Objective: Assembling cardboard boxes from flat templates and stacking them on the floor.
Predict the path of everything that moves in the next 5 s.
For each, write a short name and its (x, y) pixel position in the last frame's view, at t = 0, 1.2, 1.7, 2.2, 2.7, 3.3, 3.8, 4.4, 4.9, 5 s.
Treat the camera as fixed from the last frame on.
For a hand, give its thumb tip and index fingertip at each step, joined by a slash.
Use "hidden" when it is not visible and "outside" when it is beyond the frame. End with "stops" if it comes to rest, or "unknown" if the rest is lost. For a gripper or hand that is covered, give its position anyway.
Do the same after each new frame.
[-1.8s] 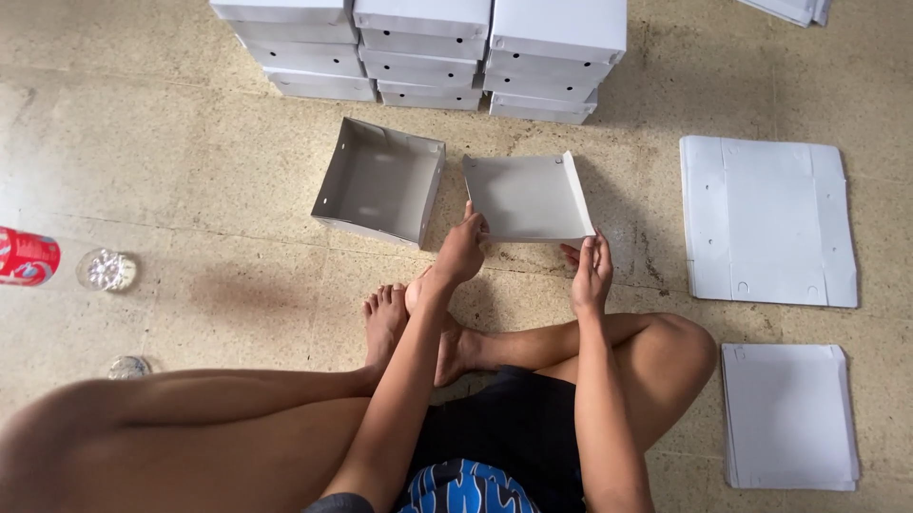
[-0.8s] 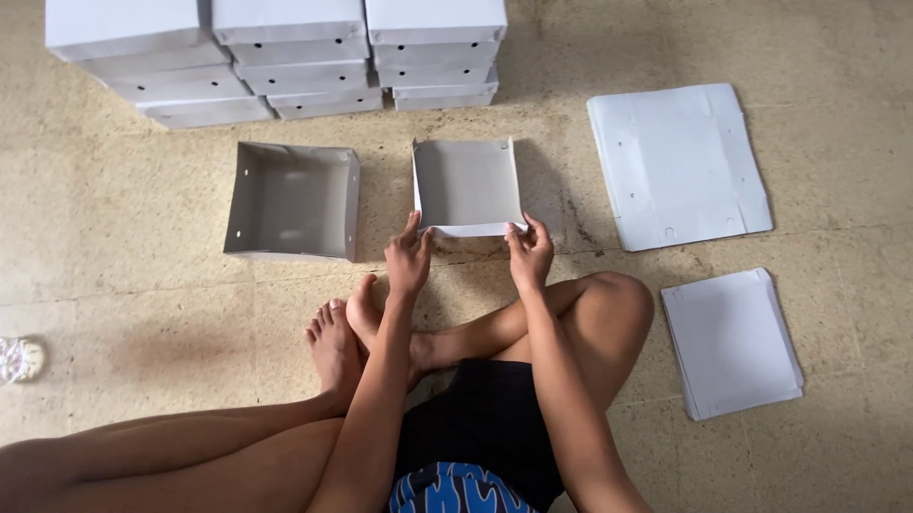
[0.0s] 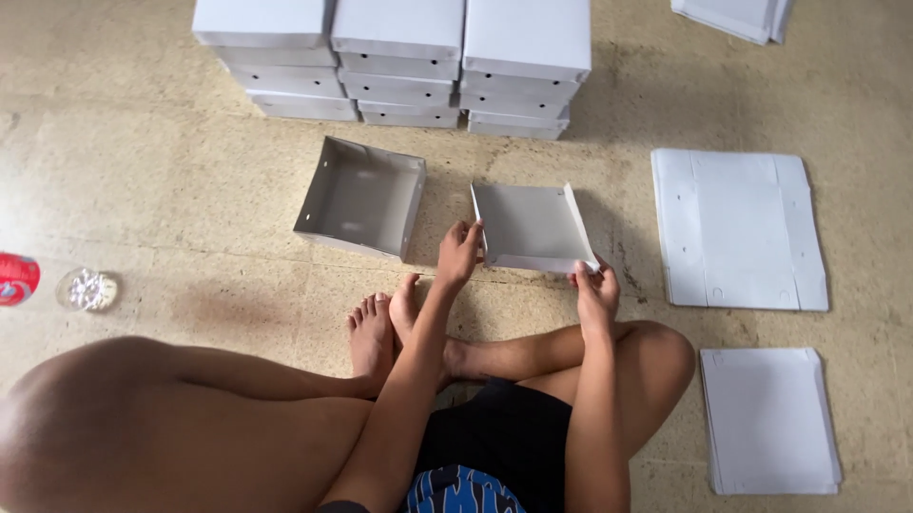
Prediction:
shallow white cardboard box lid: (531, 227) (516, 290) (516, 282) (515, 284) (516, 297) stops
left hand: (481, 221)/(479, 237) (477, 218)/(487, 208) (471, 213)/(472, 208) (471, 216)/(471, 212) (466, 232)/(467, 231) (467, 224)/(474, 228) (468, 218)/(477, 214) (465, 223)/(476, 216) (465, 221)/(471, 234) (468, 221)/(474, 234)
right hand: (581, 263)/(592, 256) (575, 249)/(571, 236) (578, 252)/(576, 232) (571, 249)/(571, 236) (567, 245)/(565, 248) (592, 237)/(579, 234) (586, 238)/(576, 235) (571, 248)/(574, 244) (578, 240)/(573, 234) (581, 238)/(577, 233)

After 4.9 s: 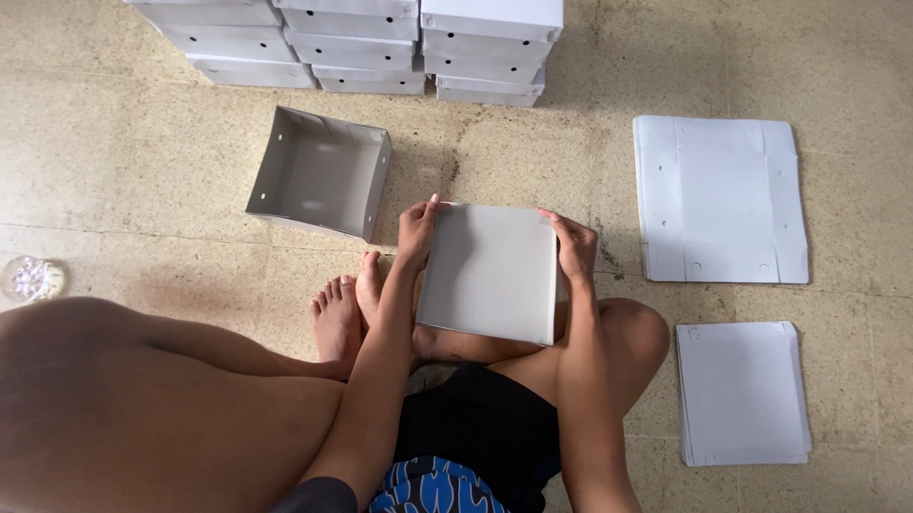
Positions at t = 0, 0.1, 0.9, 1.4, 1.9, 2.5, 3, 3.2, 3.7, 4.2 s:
shallow white cardboard box lid: (489, 272) (493, 271) (503, 236) (495, 223) (495, 227) (501, 242) (494, 259) (480, 272) (483, 288) (484, 288)
left hand: (435, 199)/(442, 212) (437, 198)/(445, 212) (458, 160)/(467, 179) (457, 142)/(469, 166) (448, 149)/(467, 170) (443, 174)/(457, 177) (433, 205)/(447, 203) (436, 192)/(451, 195) (433, 219)/(447, 219) (426, 227)/(438, 232)
right hand: (551, 215)/(546, 209) (554, 214)/(550, 208) (560, 189)/(552, 192) (555, 185)/(550, 191) (553, 182)/(544, 184) (553, 188)/(544, 187) (545, 210)/(534, 206) (542, 226)/(538, 228) (522, 235)/(517, 237) (534, 241)/(538, 253)

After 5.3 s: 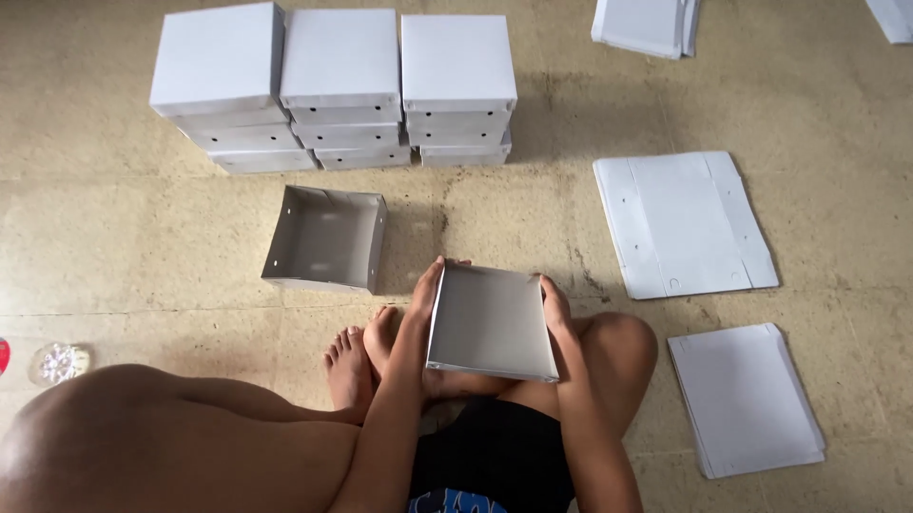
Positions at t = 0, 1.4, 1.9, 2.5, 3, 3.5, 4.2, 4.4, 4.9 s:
shallow white cardboard box lid: (491, 321) (496, 283) (483, 249) (476, 252) (469, 243) (467, 240) (463, 240) stops
left hand: (441, 257)/(452, 257) (408, 233)/(411, 233) (514, 310)/(510, 292) (498, 291)/(494, 286) (510, 292)/(500, 282) (508, 294)/(506, 283) (505, 295)/(502, 287) (509, 288)/(504, 285) (503, 285)/(501, 290)
right hand: (532, 271)/(534, 275) (562, 261)/(557, 261) (535, 268)/(540, 273) (518, 274)/(524, 274) (518, 268)/(522, 279) (510, 274)/(511, 289) (505, 284)/(508, 291) (510, 278)/(511, 287) (501, 277)/(504, 288)

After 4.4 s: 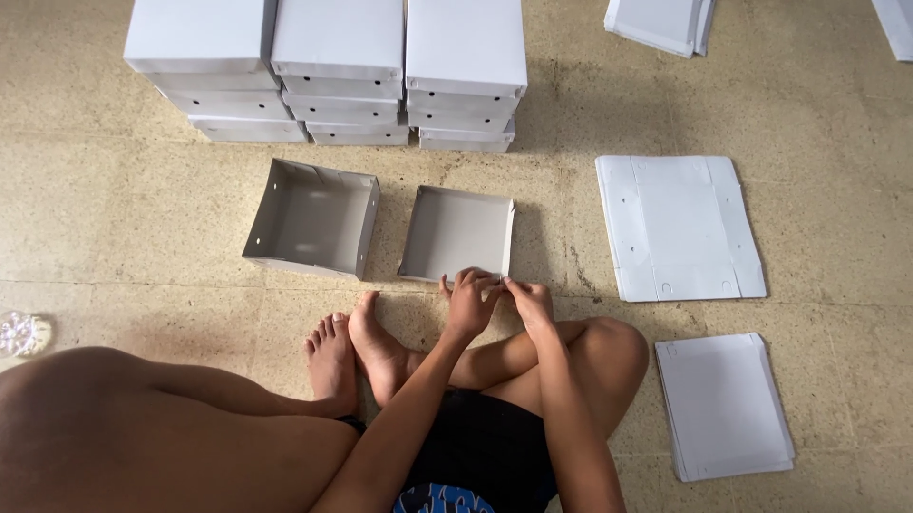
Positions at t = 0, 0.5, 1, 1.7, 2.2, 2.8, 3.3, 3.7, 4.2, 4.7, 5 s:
shallow white cardboard box lid: (458, 237) (453, 237) (454, 240) (453, 237) (440, 239) (443, 246) (455, 252) (478, 240) (482, 239) (497, 258) (497, 250)
left hand: (503, 288)/(498, 285) (497, 285)/(495, 290) (493, 288)/(494, 294) (496, 283)/(495, 286) (490, 284)/(489, 282) (492, 287)/(491, 278) (491, 302)/(499, 289) (497, 298)/(496, 300) (506, 303)/(496, 303) (478, 320)/(480, 308) (475, 310)/(478, 306)
right hand: (504, 277)/(504, 287) (496, 276)/(497, 288) (501, 282)/(505, 289) (502, 288)/(500, 287) (495, 290)/(496, 286) (500, 285)/(496, 287) (502, 284)/(502, 269) (514, 277)/(517, 272) (517, 270)/(525, 268) (533, 264)/(559, 259) (532, 269)/(552, 266)

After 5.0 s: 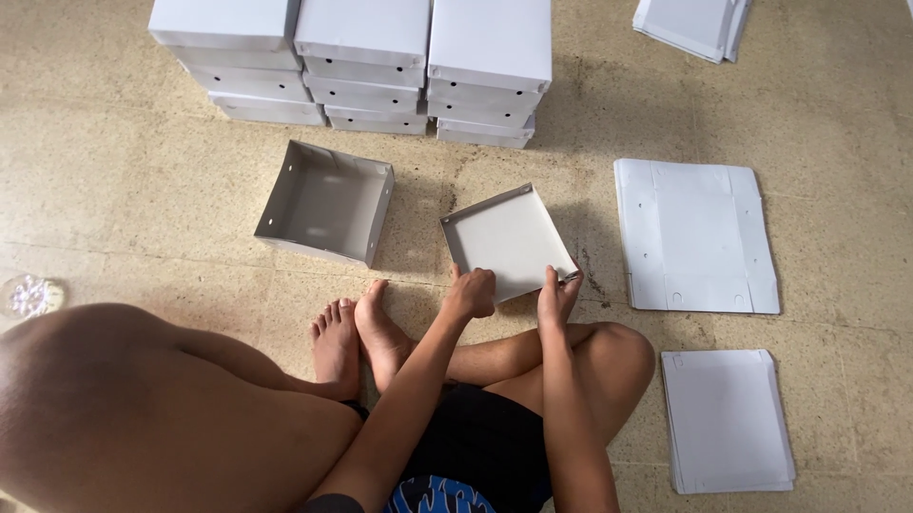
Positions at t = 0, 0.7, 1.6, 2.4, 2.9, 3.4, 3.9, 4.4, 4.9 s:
shallow white cardboard box lid: (509, 244) (478, 252) (465, 268) (458, 265) (463, 264) (463, 264) (460, 263) (455, 265) (456, 270)
left hand: (483, 302)/(485, 299) (535, 281)/(542, 268) (531, 259)/(536, 255) (520, 265)/(522, 258) (526, 267)/(530, 259) (524, 264)/(531, 259) stops
right hand: (544, 265)/(564, 264) (548, 261)/(531, 274) (532, 267)/(534, 250) (529, 260)/(534, 254) (535, 262)/(536, 258) (536, 264)/(536, 259) (530, 264)/(531, 263) (526, 269)/(528, 261) (525, 268)/(531, 250)

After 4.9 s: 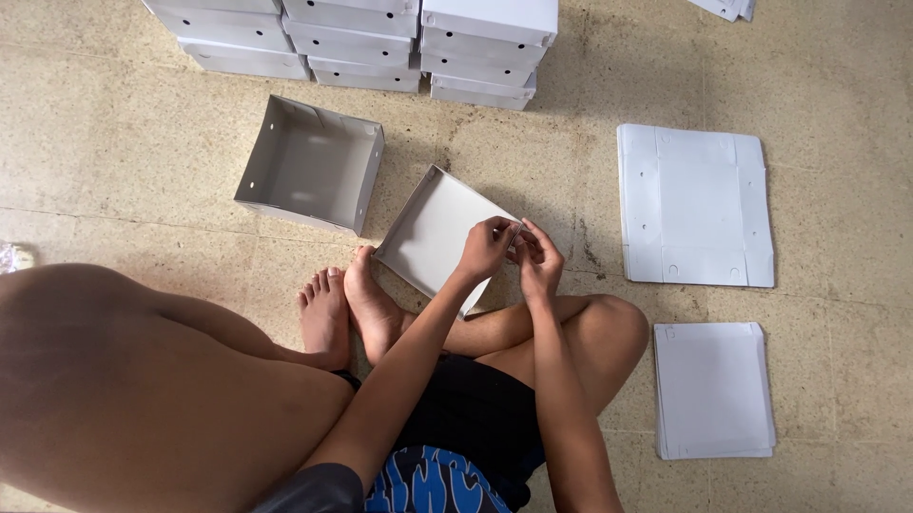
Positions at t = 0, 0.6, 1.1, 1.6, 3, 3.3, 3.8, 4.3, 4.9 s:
shallow white cardboard box lid: (448, 239) (464, 213) (447, 210) (452, 208) (465, 194) (468, 190) (469, 191) (473, 189) (474, 181)
left hand: (517, 229)/(520, 231) (522, 242)/(528, 235) (484, 259)/(489, 255) (481, 265)/(481, 251) (412, 238)/(419, 238) (422, 241)/(425, 222) (431, 235)/(421, 217) (429, 231)/(421, 215) (419, 229)/(393, 191)
right hand: (519, 238)/(526, 219) (530, 239)/(542, 224) (491, 260)/(495, 247) (503, 262)/(499, 254) (501, 250)/(503, 254) (503, 249)/(504, 246) (501, 249)/(503, 231) (503, 247)/(507, 232) (494, 245)/(515, 226)

